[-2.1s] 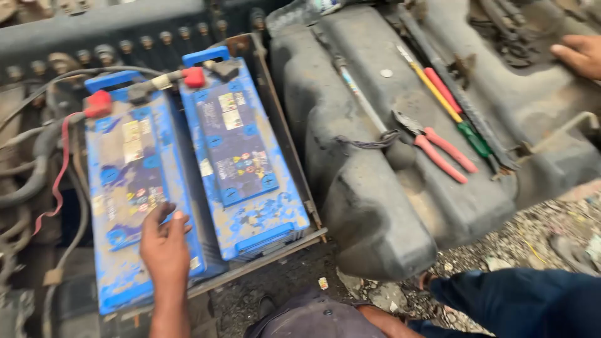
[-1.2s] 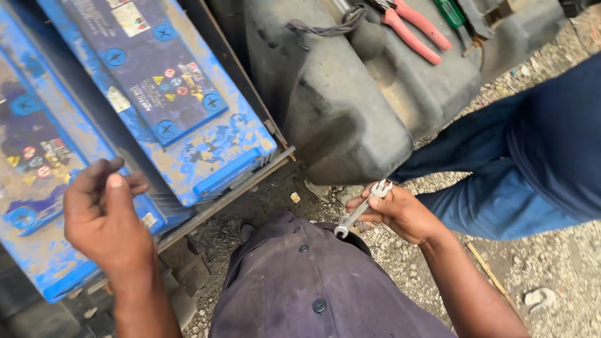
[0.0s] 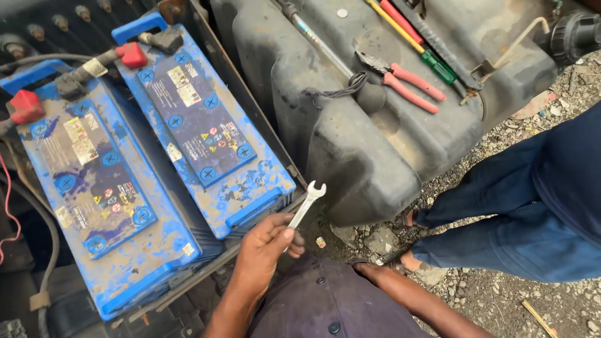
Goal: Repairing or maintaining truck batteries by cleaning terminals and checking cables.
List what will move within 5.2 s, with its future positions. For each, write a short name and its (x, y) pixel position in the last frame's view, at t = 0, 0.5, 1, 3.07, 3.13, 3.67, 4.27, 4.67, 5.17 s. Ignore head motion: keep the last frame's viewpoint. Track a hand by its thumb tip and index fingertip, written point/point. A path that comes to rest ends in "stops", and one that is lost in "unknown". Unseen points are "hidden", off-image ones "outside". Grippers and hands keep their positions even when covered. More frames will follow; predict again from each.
pink-handled pliers: (398, 80) (398, 80) (415, 79) (191, 61) (192, 61) (192, 69) stops
silver open-end wrench: (302, 210) (264, 223) (147, 267) (123, 185) (115, 145) hidden hidden hidden hidden
black terminal cap: (167, 40) (167, 40) (167, 40) (130, 15) (132, 13) (160, 14) (162, 10) (167, 13) hidden
left hand: (291, 232)/(298, 221) (243, 244)/(246, 232) (154, 288)/(141, 275) (109, 206)/(105, 198) (102, 159)/(98, 152) (157, 4)/(153, 3) (164, 22)/(162, 14) (161, 22)/(159, 16) (166, 28)/(168, 24)
right hand: (369, 276)/(356, 264) (415, 122)/(423, 94) (407, 114)/(425, 103) (211, 74)/(205, 62) (209, 73)/(203, 60) (215, 78)/(206, 63) (219, 82)/(208, 66) (213, 77)/(207, 64) (217, 80)/(212, 68)

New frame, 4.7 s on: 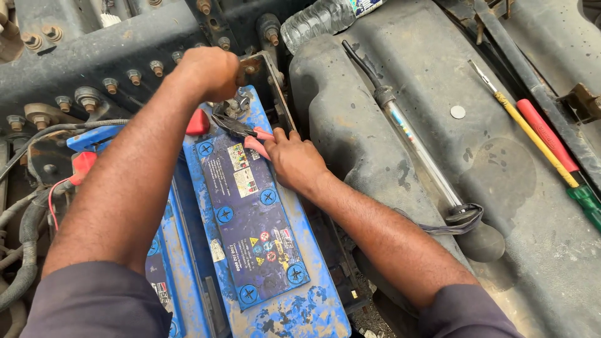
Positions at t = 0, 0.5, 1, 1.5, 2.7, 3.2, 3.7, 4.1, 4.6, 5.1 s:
pink-handled pliers: (252, 137) (252, 138) (258, 138) (263, 137) (264, 144) stops
silver open-end wrench: hidden hidden (239, 101) (244, 101) hidden (241, 115) (247, 118) (248, 113) (247, 106) (249, 111)
black terminal cap: (228, 110) hidden hidden hidden (239, 114) hidden hidden hidden hidden (244, 110)
left hand: (224, 90)/(224, 81) (230, 96)/(232, 89) (237, 98)/(229, 94) (246, 91)/(226, 94) (258, 95)/(246, 79) (249, 118)/(230, 116) (249, 119)/(233, 122) (251, 120)/(234, 122) (250, 99)/(223, 100) (262, 91)/(247, 70)
right hand: (276, 157)/(271, 140) (280, 161)/(276, 144) (285, 159)/(276, 141) (290, 156)/(286, 142) (287, 165)/(289, 156) (289, 167)/(291, 155) (288, 169)/(291, 157) (294, 172)/(298, 162) stops

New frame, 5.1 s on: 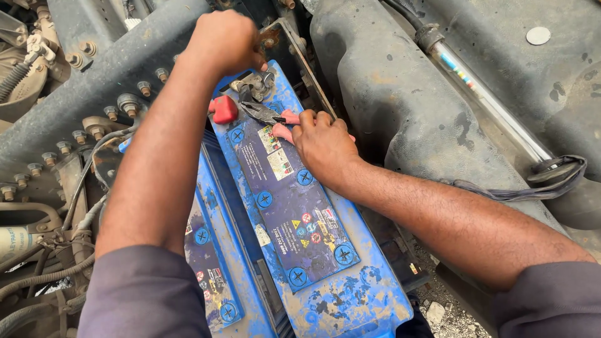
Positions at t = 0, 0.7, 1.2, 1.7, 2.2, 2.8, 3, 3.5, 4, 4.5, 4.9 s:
pink-handled pliers: (280, 122) (278, 123) (273, 129) (275, 132) (276, 130) (269, 136) (265, 136) (211, 154) (213, 152) (212, 117) (239, 111)
silver open-end wrench: (257, 89) (260, 96) (253, 92) (244, 87) (234, 81) outside outside outside outside outside outside
red terminal cap: (224, 109) (224, 109) (224, 109) (224, 109) (224, 109) (224, 109) (224, 109) (224, 109) (217, 114) (218, 99) (218, 97)
black terminal cap: (249, 90) (243, 96) (239, 100) (244, 100) (248, 100) (227, 130) stops
left hand: (267, 65)/(248, 45) (264, 108)/(249, 113) (254, 68)/(237, 58) (254, 98)/(238, 86) (237, 94)/(227, 98) outside outside outside outside outside outside
right hand: (311, 147)/(314, 134) (305, 145)/(307, 134) (302, 148)/(304, 138) (301, 150)/(306, 140) (300, 150)/(300, 133) (302, 159)/(288, 151) (293, 164)/(276, 148) (236, 159)/(218, 136) (241, 158)/(232, 150) (221, 125)/(216, 103) (267, 117)/(258, 102)

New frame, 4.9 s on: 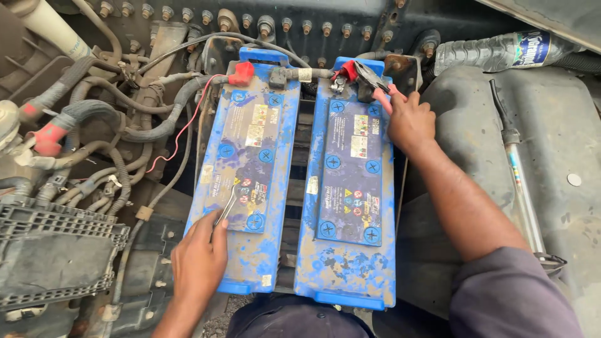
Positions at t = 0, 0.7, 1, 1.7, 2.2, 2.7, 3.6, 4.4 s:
silver open-end wrench: (227, 207) (329, 92) (336, 91) (346, 76) (337, 68) (329, 61) (329, 112) (333, 65)
left hand: (223, 217)/(216, 206) (328, 101)/(322, 101) (338, 99)/(336, 97) (346, 70)/(351, 85) (343, 12)/(340, 30) (333, 57)/(321, 49) (333, 110)/(329, 106) (348, 64)/(345, 55)
right hand: (397, 110)/(400, 96) (393, 115)/(393, 98) (392, 117)/(392, 98) (393, 120)/(394, 100) (393, 124)/(393, 107) (393, 121)/(392, 100) (391, 122)/(393, 100) (395, 123)/(396, 113)

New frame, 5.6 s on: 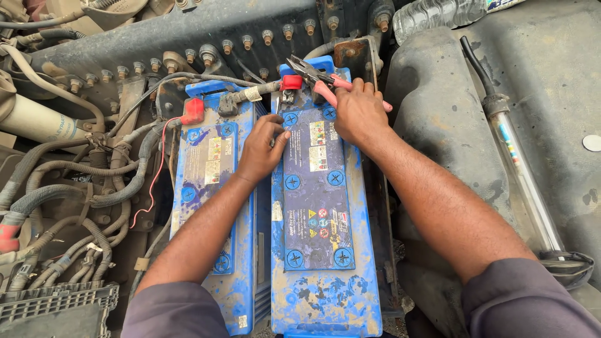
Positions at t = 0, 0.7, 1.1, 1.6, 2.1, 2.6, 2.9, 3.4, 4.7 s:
pink-handled pliers: (327, 84) (328, 84) (319, 84) (242, 118) (220, 120) (226, 108) (241, 97) (243, 94) (244, 104)
silver open-end wrench: (276, 122) (262, 74) (175, 103) (158, 311) (153, 329) outside (137, 258) (184, 104) hidden
black terminal cap: (228, 104) (228, 104) (228, 104) (228, 104) (220, 112) (222, 104) (231, 91) (233, 81) (227, 96)
left hand: (286, 131)/(279, 129) (267, 48)/(265, 56) (191, 91)/(194, 104) (160, 293)/(168, 290) (161, 309)/(164, 305) (153, 321)/(153, 320) (139, 246)/(153, 242) (188, 99)/(183, 95) (168, 51)/(185, 55)
right hand: (346, 114)/(345, 97) (347, 113)/(345, 97) (342, 114)/(338, 94) (262, 124)/(255, 101) (248, 127)/(242, 104) (246, 112)/(230, 98) (262, 109)/(254, 91) (263, 115)/(262, 98) (262, 114)/(255, 92)

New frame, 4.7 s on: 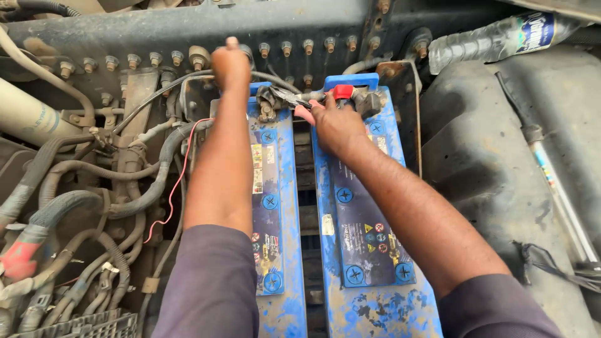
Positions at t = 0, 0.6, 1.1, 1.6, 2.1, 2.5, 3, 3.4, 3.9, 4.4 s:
pink-handled pliers: (303, 107) (304, 100) (305, 102) (307, 100) (306, 102) (307, 105) (302, 108) (302, 106) (301, 107) (297, 93)
silver open-end wrench: hidden hidden (249, 90) (242, 88) (263, 127) (263, 125) (249, 104) (216, 74) (251, 128) (230, 78)
black terminal cap: (268, 98) (270, 88) (272, 90) (271, 88) (272, 88) (272, 90) (268, 94) (269, 92) (270, 93) (262, 73)
left hand: (221, 42)/(237, 50) (233, 71)/(245, 78) (256, 86)/(237, 60) (242, 78)/(232, 67) (262, 145)/(260, 137) (263, 150)/(263, 143) (261, 108)/(253, 98) (219, 62)/(202, 55) (260, 125)/(250, 118) (240, 55)/(235, 61)

